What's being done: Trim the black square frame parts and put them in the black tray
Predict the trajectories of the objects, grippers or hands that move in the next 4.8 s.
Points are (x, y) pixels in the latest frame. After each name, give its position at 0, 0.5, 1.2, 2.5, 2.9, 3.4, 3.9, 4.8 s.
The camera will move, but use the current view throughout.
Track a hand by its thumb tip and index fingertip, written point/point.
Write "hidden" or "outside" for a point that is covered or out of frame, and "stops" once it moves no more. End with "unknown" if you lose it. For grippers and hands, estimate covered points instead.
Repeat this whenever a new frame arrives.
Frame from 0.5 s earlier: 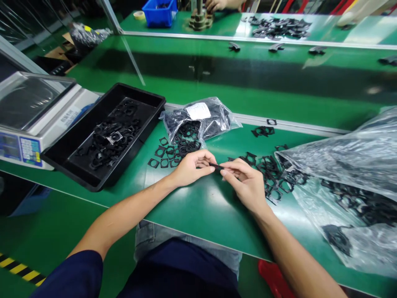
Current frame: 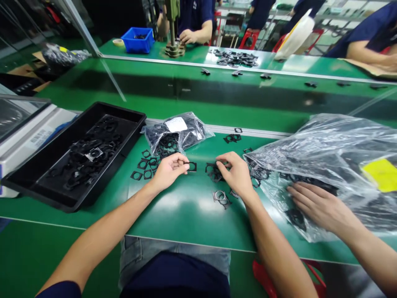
black square frame part: (192, 166) (140, 148) hidden hidden hidden hidden hidden hidden
black square frame part: hidden hidden (204, 168) (197, 170) stops
left hand: (192, 166)/(188, 164) (136, 151)/(135, 146) (167, 156)/(169, 155) (192, 167)/(194, 167) stops
right hand: (216, 161)/(212, 161) (224, 157)/(221, 155) (204, 164)/(199, 165) (198, 169)/(199, 165) (196, 169)/(198, 169) (196, 170)/(198, 170) (196, 171)/(201, 169) (198, 170)/(202, 171)

